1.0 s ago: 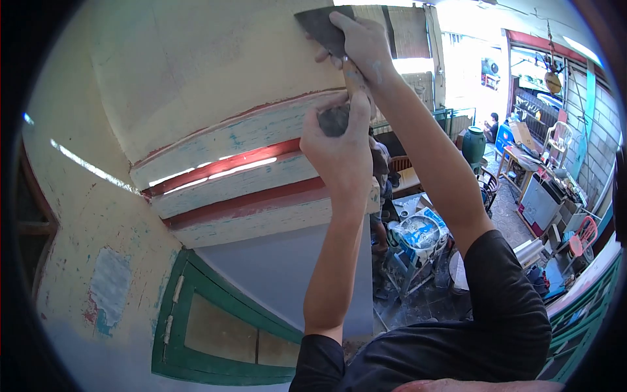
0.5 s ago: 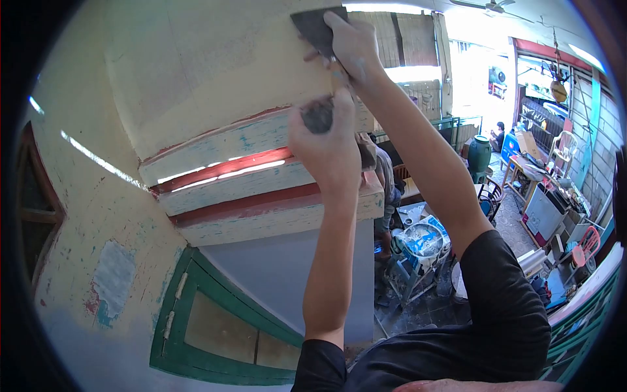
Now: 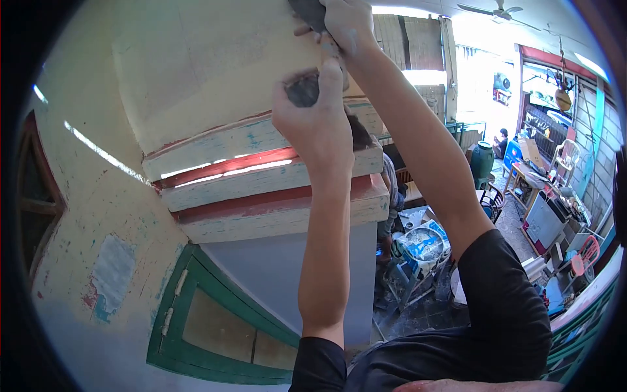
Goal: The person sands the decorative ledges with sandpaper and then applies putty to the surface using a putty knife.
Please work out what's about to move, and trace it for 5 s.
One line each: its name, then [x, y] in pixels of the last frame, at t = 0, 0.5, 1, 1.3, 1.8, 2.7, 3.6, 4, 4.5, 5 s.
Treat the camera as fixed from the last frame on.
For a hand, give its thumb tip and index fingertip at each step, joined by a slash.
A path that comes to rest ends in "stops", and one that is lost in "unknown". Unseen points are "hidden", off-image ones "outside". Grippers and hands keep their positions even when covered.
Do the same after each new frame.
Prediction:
triangular putty knife with wooden handle: [311, 13] [299, 21] [343, 263] [350, 270] [364, 266] [380, 265] [371, 262] [350, 277] [320, 291] [291, 303]
dark worn sandpaper block: [304, 90] [303, 109] [342, 299] [345, 303] [357, 296] [361, 292] [344, 282] [341, 289] [346, 282] [332, 303]
left hand: [333, 69]/[319, 77] [329, 88]/[318, 97] [339, 276]/[331, 273] [334, 280]/[333, 282] [347, 283]/[348, 280] [363, 293]/[362, 289] [348, 290]/[365, 292] [337, 300]/[335, 296] [338, 311]/[327, 309] [303, 310]/[318, 318]
right hand: [323, 1]/[308, 11] [305, 6]/[294, 11] [340, 279]/[344, 266] [345, 289]/[348, 275] [361, 282]/[360, 272] [373, 277]/[369, 271] [355, 270]/[356, 267] [367, 269]/[370, 261] [352, 273]/[347, 270] [349, 306]/[344, 300]

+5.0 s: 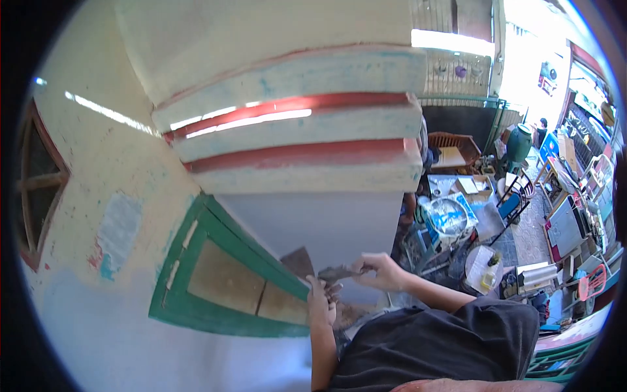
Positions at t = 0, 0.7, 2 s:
triangular putty knife with wooden handle: [300, 265] [280, 258] [379, 116]
dark worn sandpaper block: [341, 272] [340, 266] outside
left hand: [310, 274]/[325, 284] [332, 266]/[316, 277] [344, 127]/[331, 125]
right hand: [358, 279]/[354, 271] [344, 284]/[338, 262] outside

